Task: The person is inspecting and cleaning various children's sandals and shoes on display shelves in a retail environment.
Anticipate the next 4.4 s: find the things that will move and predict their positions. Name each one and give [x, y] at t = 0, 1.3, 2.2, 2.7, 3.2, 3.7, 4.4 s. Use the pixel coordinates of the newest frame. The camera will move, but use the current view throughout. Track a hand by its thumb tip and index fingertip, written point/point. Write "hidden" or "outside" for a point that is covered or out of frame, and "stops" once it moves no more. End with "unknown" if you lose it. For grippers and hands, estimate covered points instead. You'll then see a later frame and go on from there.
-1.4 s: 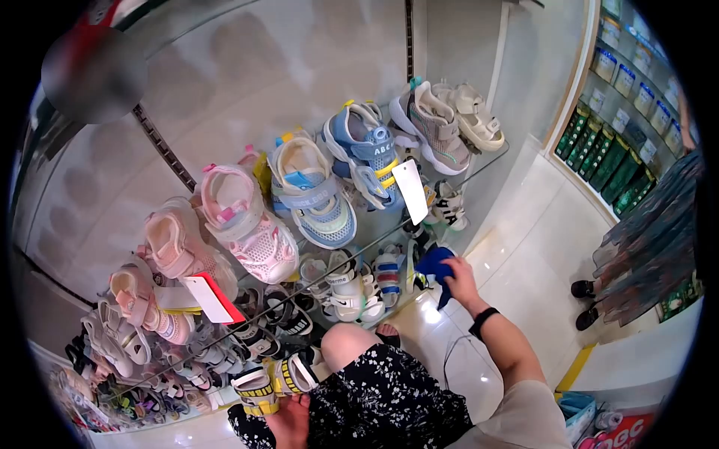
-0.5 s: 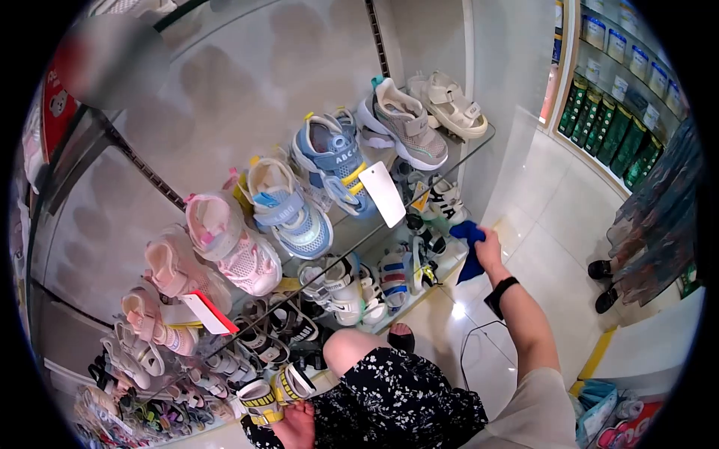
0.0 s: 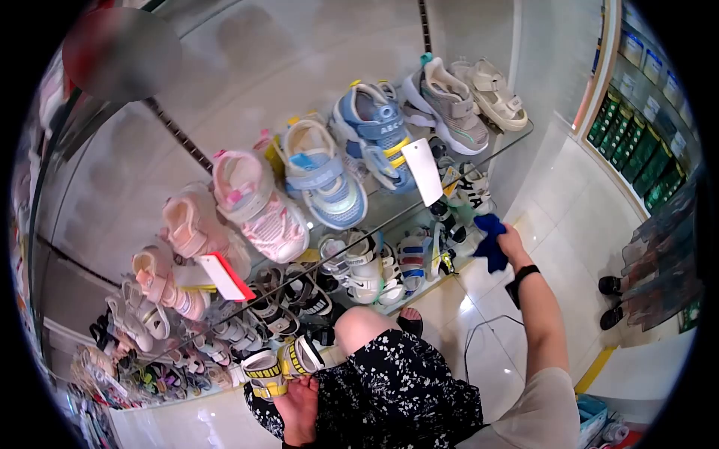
blue cleaning cloth: [490, 240] [447, 258] [416, 279] [425, 274] [455, 241] [448, 260] [322, 391]
yellow and white sandal: [264, 374] [247, 354] [264, 347] [255, 351] [262, 347] [259, 350] [249, 366]
yellow and white sandal: [300, 357] [280, 345] [300, 341] [293, 343] [299, 338] [293, 340] [282, 368]
white sneaker with green trim: [390, 277] [390, 277] [390, 277] [409, 250] [437, 215] [422, 232] [344, 277]
left hand: [274, 374]/[289, 367] [252, 357]/[264, 351] [268, 350]/[282, 343] [260, 354]/[274, 345] [267, 348]/[279, 346] [265, 354]/[275, 347] [249, 363]/[257, 347]
right hand: [499, 236]/[495, 224] [432, 217]/[433, 203] [398, 265]/[384, 240] [415, 248]/[412, 232] [448, 214]/[444, 203] [439, 237]/[441, 231] [291, 382]/[298, 375]

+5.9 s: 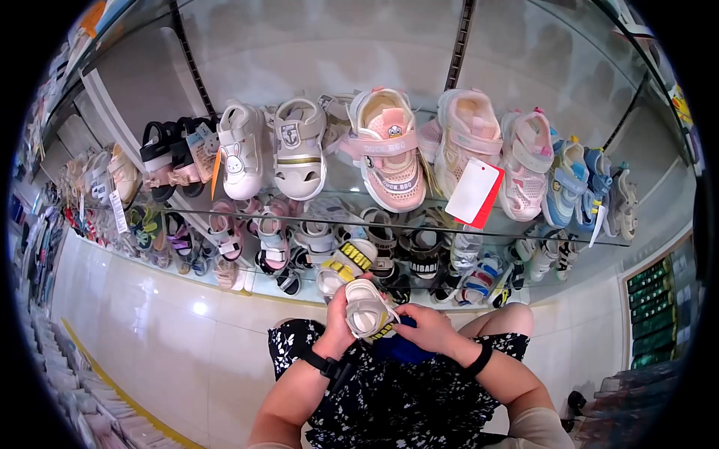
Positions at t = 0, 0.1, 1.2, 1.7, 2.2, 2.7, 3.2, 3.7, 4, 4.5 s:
blue cleaning cloth: [402, 346] [404, 343] [427, 339] [435, 326] [498, 267] [498, 277] [409, 340] [428, 321] [413, 338] [525, 282]
yellow and white sandal: [346, 266] [335, 268] [382, 289] [413, 285] [456, 261] [487, 242] stops
yellow and white sandal: [370, 311] [371, 309] [371, 347] [384, 355] [381, 336] [377, 324] [371, 312] [366, 304] [391, 294] [518, 247]
left hand: [350, 284]/[371, 274] [345, 284]/[362, 271] [378, 303]/[394, 309] [400, 307]/[414, 321] [377, 288]/[394, 304] [360, 278]/[380, 291] [345, 274]/[366, 281] [342, 272]/[360, 278] [357, 274]/[372, 277] [374, 282]/[381, 283]
right hand: [396, 328]/[395, 314] [396, 325]/[396, 310] [425, 328]/[414, 314] [436, 305]/[439, 295] [507, 241]/[511, 238] [503, 250]/[505, 247] [397, 328]/[379, 307] [378, 336]/[374, 321] [406, 318]/[408, 306] [523, 265]/[525, 257]

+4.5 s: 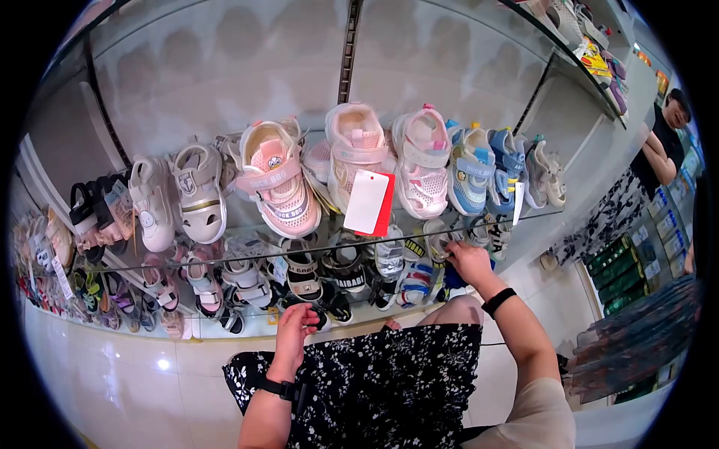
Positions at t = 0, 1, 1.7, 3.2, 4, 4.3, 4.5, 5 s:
blue cleaning cloth: [456, 273] [451, 267] [460, 265] [458, 288] [299, 335] [301, 332] stops
yellow and white sandal: [440, 241] [431, 252] [431, 252] [431, 252] [423, 259] hidden hidden hidden
left hand: [302, 306]/[310, 306] [310, 308]/[317, 309] [323, 307]/[330, 308] [323, 312]/[330, 310] [274, 323]/[293, 304] [282, 319]/[298, 298] stops
right hand: [450, 258]/[451, 249] [438, 236]/[431, 229] [451, 229]/[449, 225] [452, 263]/[452, 254] [394, 238]/[395, 215] [389, 235]/[386, 218] [392, 238]/[387, 223] [394, 240]/[387, 229]

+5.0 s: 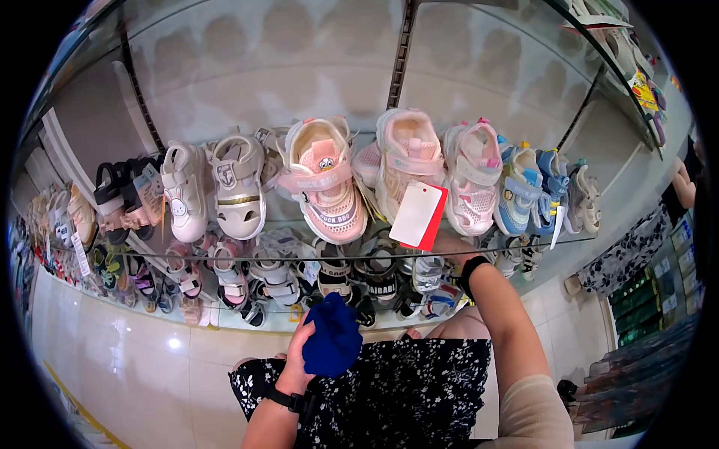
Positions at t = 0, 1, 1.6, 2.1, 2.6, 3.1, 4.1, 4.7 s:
blue cleaning cloth: [331, 336] [333, 335] [339, 334] [343, 333] [372, 333] [497, 301] [574, 259] [517, 277]
left hand: [316, 323]/[333, 300] [315, 322]/[330, 303] [317, 319]/[337, 304] [323, 319]/[342, 304] [324, 322]/[356, 308] [331, 347]/[332, 330] [314, 301]/[290, 257] [311, 302]/[287, 258]
right hand: [429, 251]/[422, 239] [442, 249]/[436, 237] [466, 273]/[469, 255] [475, 276]/[482, 266] [386, 350]/[378, 304] [503, 314]/[525, 291] [563, 270]/[579, 244] [525, 282]/[529, 267]

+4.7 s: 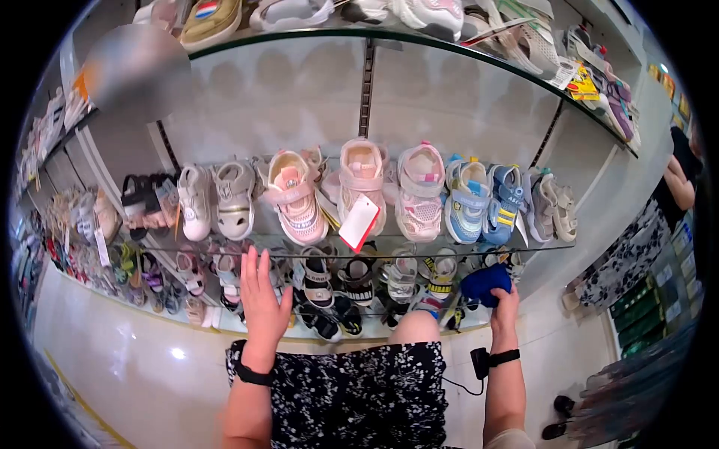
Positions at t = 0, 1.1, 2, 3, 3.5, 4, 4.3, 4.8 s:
blue cleaning cloth: [485, 285] [455, 303] [482, 296] [280, 346] [291, 337] [288, 341] [309, 341] [297, 340]
left hand: [284, 291]/[264, 252] [286, 288]/[269, 252] [323, 340]/[324, 327] [287, 338]/[294, 319] [256, 334]/[268, 332] [328, 356]/[321, 334] [299, 363]/[289, 337] [285, 359]/[276, 339]
right hand: [494, 290]/[498, 276] [461, 305]/[458, 292] [495, 279]/[493, 271] [306, 317]/[306, 320] [314, 313]/[306, 313] [318, 334]/[312, 334] [322, 330]/[312, 327] [337, 334]/[329, 322]

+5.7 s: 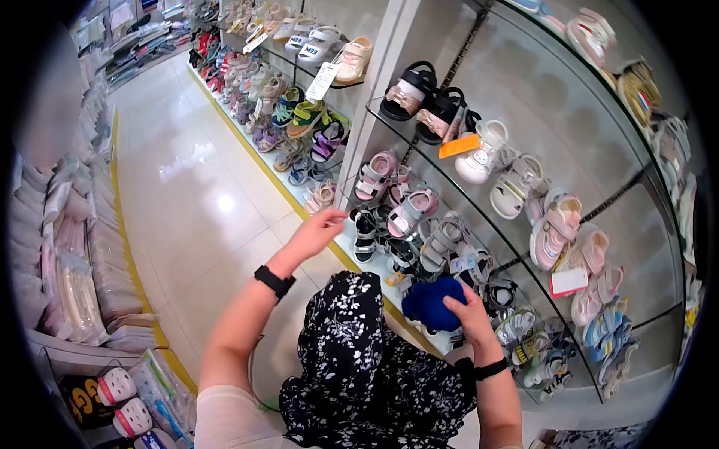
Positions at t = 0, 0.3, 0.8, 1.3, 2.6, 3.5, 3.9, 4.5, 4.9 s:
blue cleaning cloth: [434, 304] [408, 292] [397, 289] [379, 234] [401, 315] [384, 320] [382, 319] [372, 313] [385, 311]
black and gray sandal with white sole: [364, 236] [364, 236] [363, 243] [309, 260] [364, 261] [337, 298] [337, 297] [327, 281] [342, 286]
left hand: [341, 227]/[345, 217] [335, 232]/[336, 230] [355, 235]/[352, 234] [306, 239]/[324, 235] [352, 257]/[356, 255] [322, 301]/[314, 284] [330, 311]/[324, 304] [311, 270]/[322, 275] [343, 268]/[357, 282]
right hand: [445, 299]/[442, 284] [411, 292]/[411, 278] [399, 289]/[401, 278] [389, 245]/[385, 226] [401, 303]/[406, 283] [350, 316]/[356, 316] [351, 319]/[355, 317] [346, 330]/[347, 329] [364, 301]/[369, 302]

